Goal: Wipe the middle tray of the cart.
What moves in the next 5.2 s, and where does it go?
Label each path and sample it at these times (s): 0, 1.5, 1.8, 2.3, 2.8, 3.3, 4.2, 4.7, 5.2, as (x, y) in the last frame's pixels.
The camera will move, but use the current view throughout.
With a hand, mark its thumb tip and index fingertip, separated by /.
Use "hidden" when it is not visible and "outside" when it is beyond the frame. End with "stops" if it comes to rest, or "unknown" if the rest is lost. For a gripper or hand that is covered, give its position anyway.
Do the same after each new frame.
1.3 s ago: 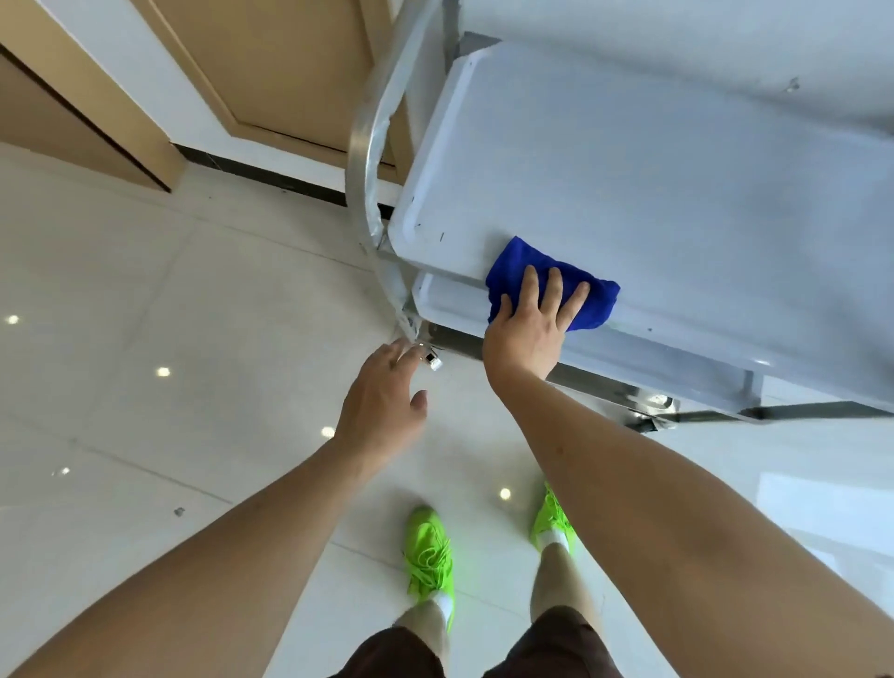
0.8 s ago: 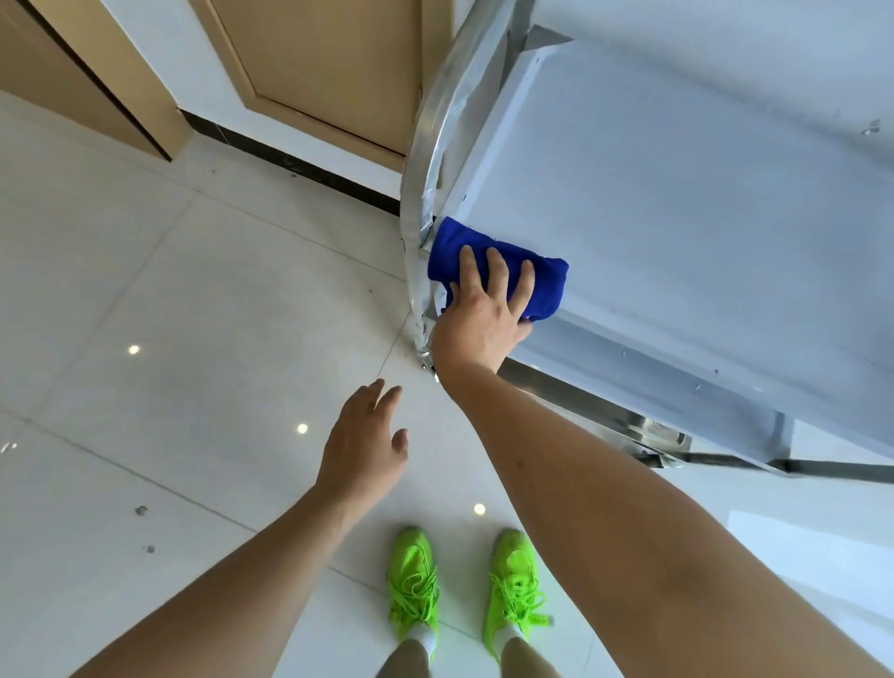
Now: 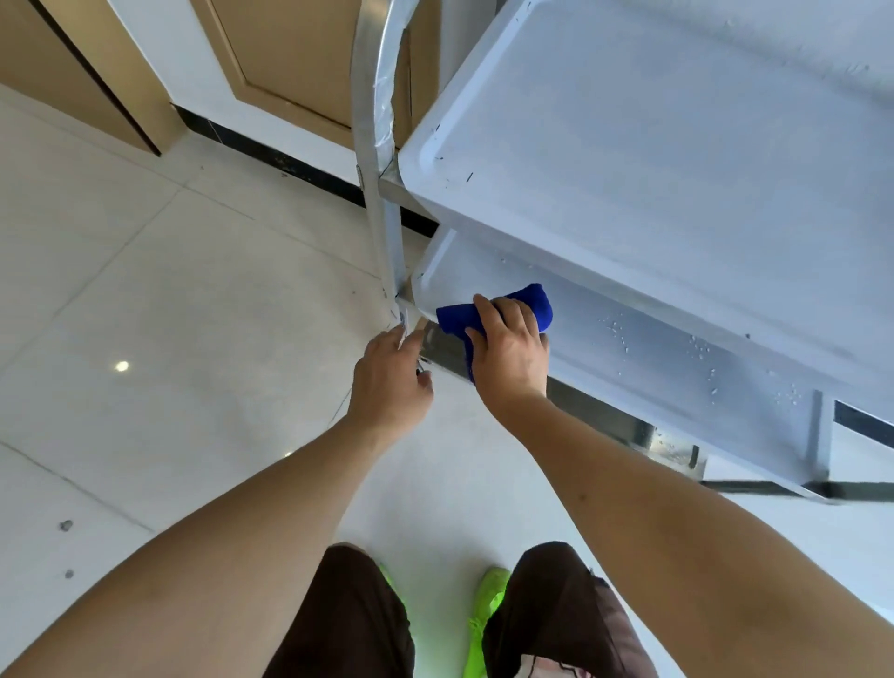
blue cleaning cloth: (492, 316) (482, 265) (487, 212) (498, 179) (503, 241) (509, 315) (586, 338) (595, 263) (603, 225)
left hand: (425, 371)/(417, 328) (451, 250)/(446, 237) (463, 261)/(452, 250) (467, 263)/(452, 248) (467, 266)/(454, 266) (473, 271)/(458, 261) (540, 303)/(533, 299) (540, 302)/(540, 290) (539, 302)/(538, 289)
right hand: (479, 328)/(484, 301) (459, 255)/(464, 229) (471, 200)/(483, 183) (486, 166)/(496, 156) (493, 232)/(505, 215) (484, 309)/(511, 284) (558, 316)/(591, 298) (570, 246)/(603, 235) (581, 210)/(611, 194)

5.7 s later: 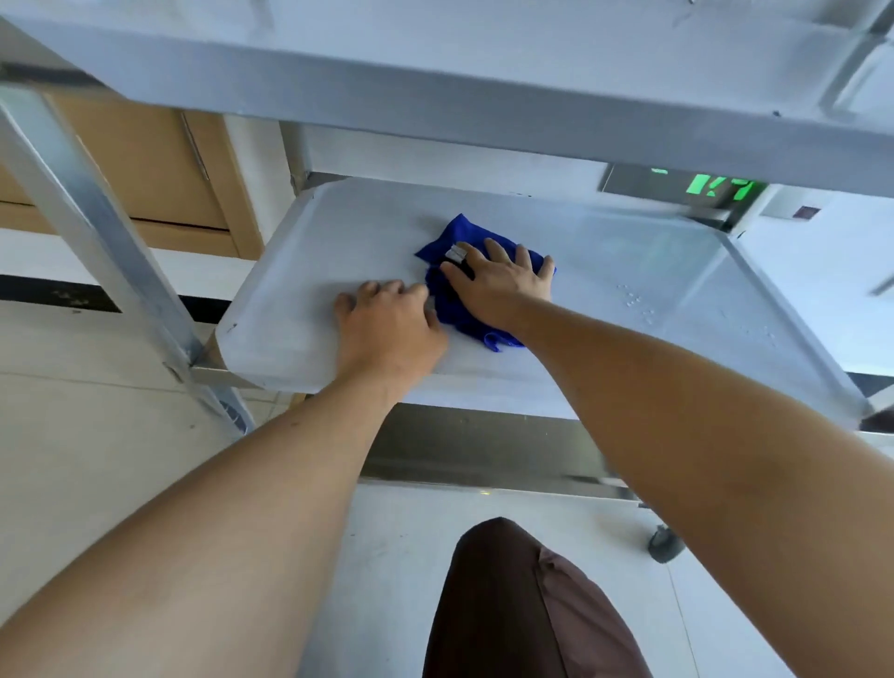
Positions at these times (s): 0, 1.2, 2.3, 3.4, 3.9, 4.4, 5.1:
blue cleaning cloth: (481, 277) (654, 376) (599, 247) (741, 399) (763, 377) (720, 291) (699, 258)
left hand: (425, 310)/(419, 315) (597, 316)/(586, 306) (585, 319)/(573, 303) (661, 326)/(616, 318) (711, 355)/(707, 340) (721, 354)/(706, 332) (690, 342)/(660, 338)
right hand: (449, 261)/(458, 250) (618, 342)/(625, 317) (575, 228)/(586, 225) (731, 375)/(737, 352) (745, 342)/(752, 321) (710, 270)/(712, 265) (685, 239)/(686, 239)

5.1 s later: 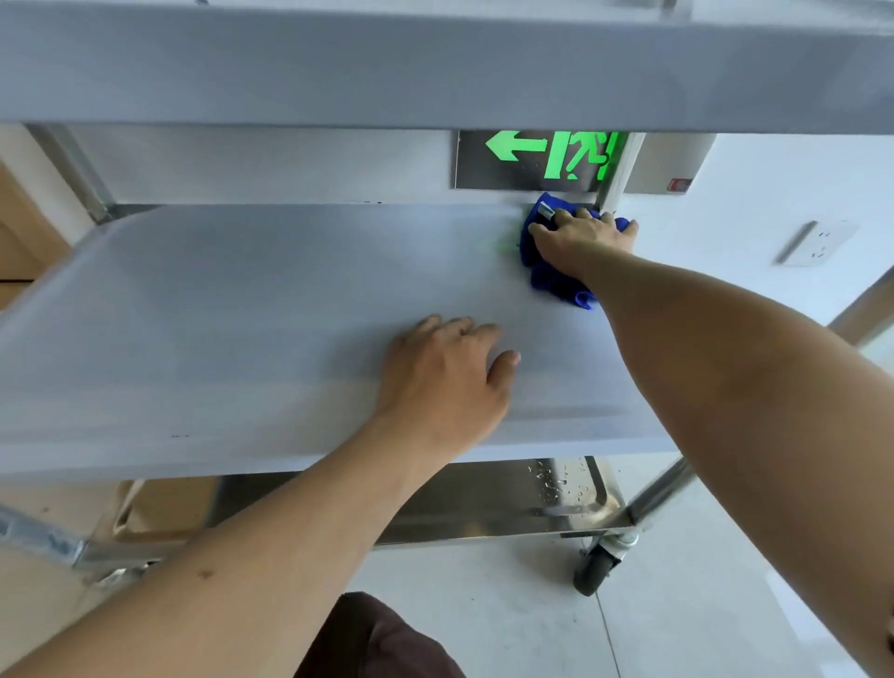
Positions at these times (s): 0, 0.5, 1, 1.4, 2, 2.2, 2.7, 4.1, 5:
blue cleaning cloth: (566, 247) (432, 248) (276, 248) (167, 258) (125, 292) (205, 292) (441, 280) (464, 330) (33, 368)
left hand: (506, 351)/(490, 348) (262, 339)/(246, 353) (100, 370)/(111, 354) (96, 372)/(107, 356) (55, 383)/(87, 393) (90, 364)/(75, 396) (423, 347)/(416, 363) (288, 366)/(305, 379) outside
right hand: (541, 228)/(554, 228) (396, 231)/(420, 234) (224, 234)/(259, 227) (95, 244)/(142, 232) (61, 284)/(112, 268) (144, 282)/(190, 269) (402, 270)/(426, 262) (412, 307)/(444, 292) outside/(18, 335)

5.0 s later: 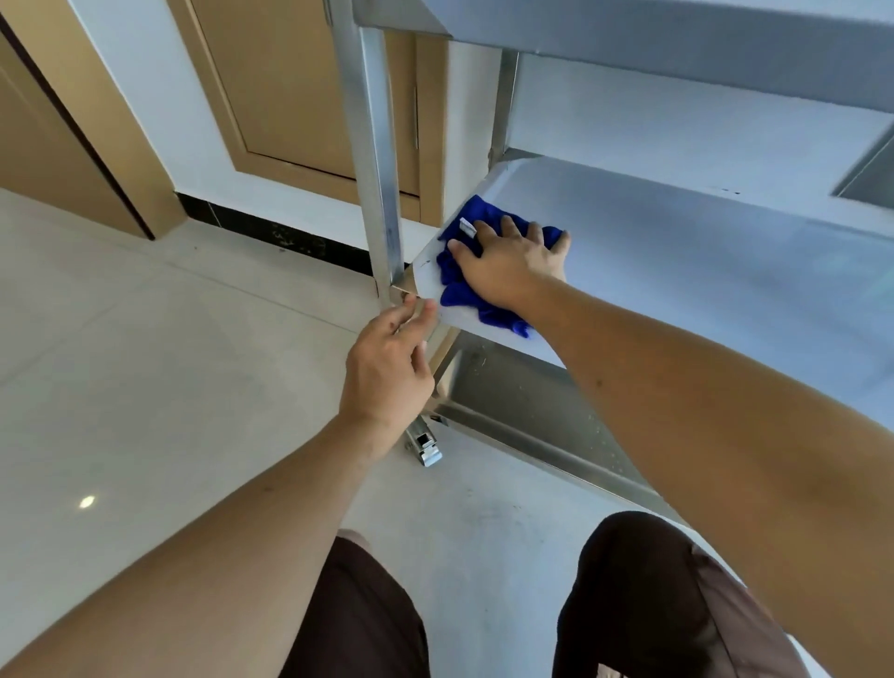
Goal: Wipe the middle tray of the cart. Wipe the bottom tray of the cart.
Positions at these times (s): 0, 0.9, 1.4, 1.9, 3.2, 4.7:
blue cleaning cloth: (492, 261) (504, 301) (717, 371) outside (816, 539) (802, 399)
left hand: (419, 344)/(428, 305) (448, 317)/(463, 317) (661, 374)/(668, 382) (885, 463)/outside (754, 531)/(752, 498) (761, 512)/(738, 499)
right hand: (457, 238)/(476, 234) (493, 347)/(486, 287) (688, 397)/(697, 355) outside (802, 519)/(808, 497) (788, 376)/(790, 365)

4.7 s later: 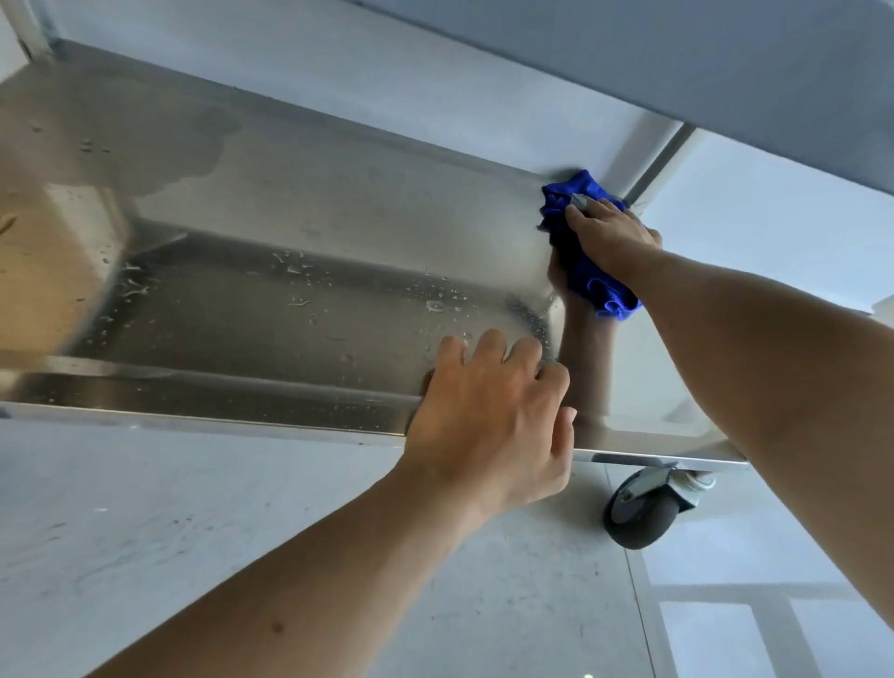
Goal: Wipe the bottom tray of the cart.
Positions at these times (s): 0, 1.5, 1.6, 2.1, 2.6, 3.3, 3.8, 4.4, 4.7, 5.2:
blue cleaning cloth: (590, 242) (436, 401) (423, 385) (424, 258) (382, 184) (297, 218) (350, 311) (286, 376) (107, 356) outside
left hand: (562, 407)/(529, 394) (313, 331)/(332, 324) (269, 318)/(285, 311) (282, 302)/(281, 304) (277, 314)/(277, 313) (250, 325)/(229, 366) (174, 417)/(241, 403) outside outside outside
right hand: (574, 209)/(574, 201) (368, 411)/(413, 328) (349, 386)/(401, 305) (365, 236)/(413, 206) (324, 151)/(367, 143) (236, 230)/(276, 197) (284, 310)/(328, 257) (209, 450)/(253, 317) (19, 440)/(49, 294) outside

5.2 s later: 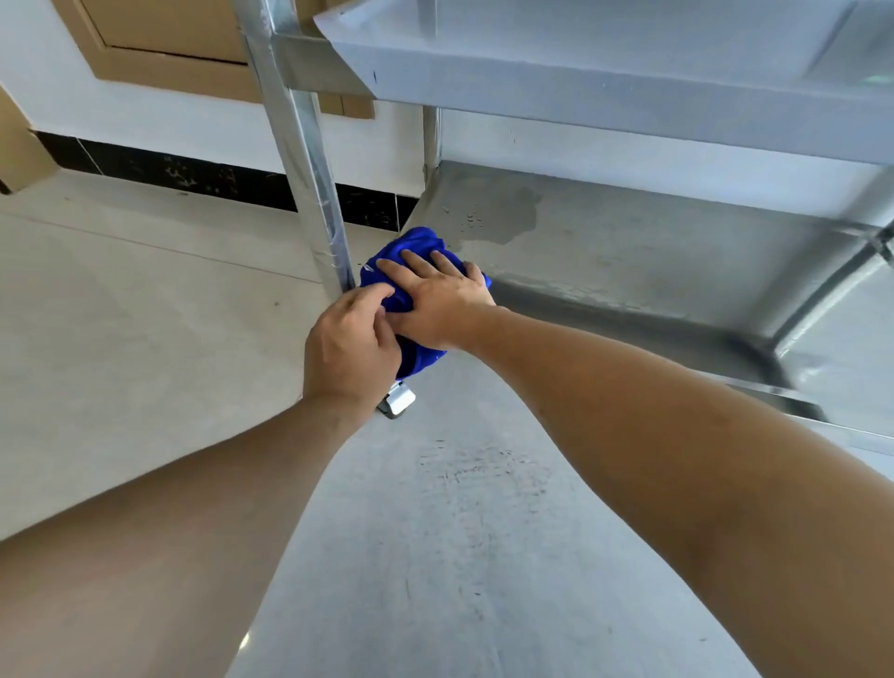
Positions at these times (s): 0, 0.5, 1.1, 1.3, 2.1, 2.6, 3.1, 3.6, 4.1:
blue cleaning cloth: (419, 294) (499, 283) (750, 329) (840, 350) (843, 305) (639, 264) (444, 241) (472, 233) (658, 234)
left hand: (372, 316)/(385, 289) (462, 317)/(463, 294) (679, 348)/(662, 329) (724, 354)/(708, 337) (650, 343)/(637, 332) (559, 321)/(553, 313) (451, 314)/(450, 306) (521, 294)/(519, 284) (626, 297)/(615, 291)
right hand: (375, 306)/(380, 260) (466, 289)/(480, 254) (715, 330)/(730, 296) (805, 344)/(821, 313) (804, 286)/(826, 276) (598, 254)/(616, 238) (401, 236)/(424, 216) (452, 217)/(464, 208) (643, 219)/(653, 214)

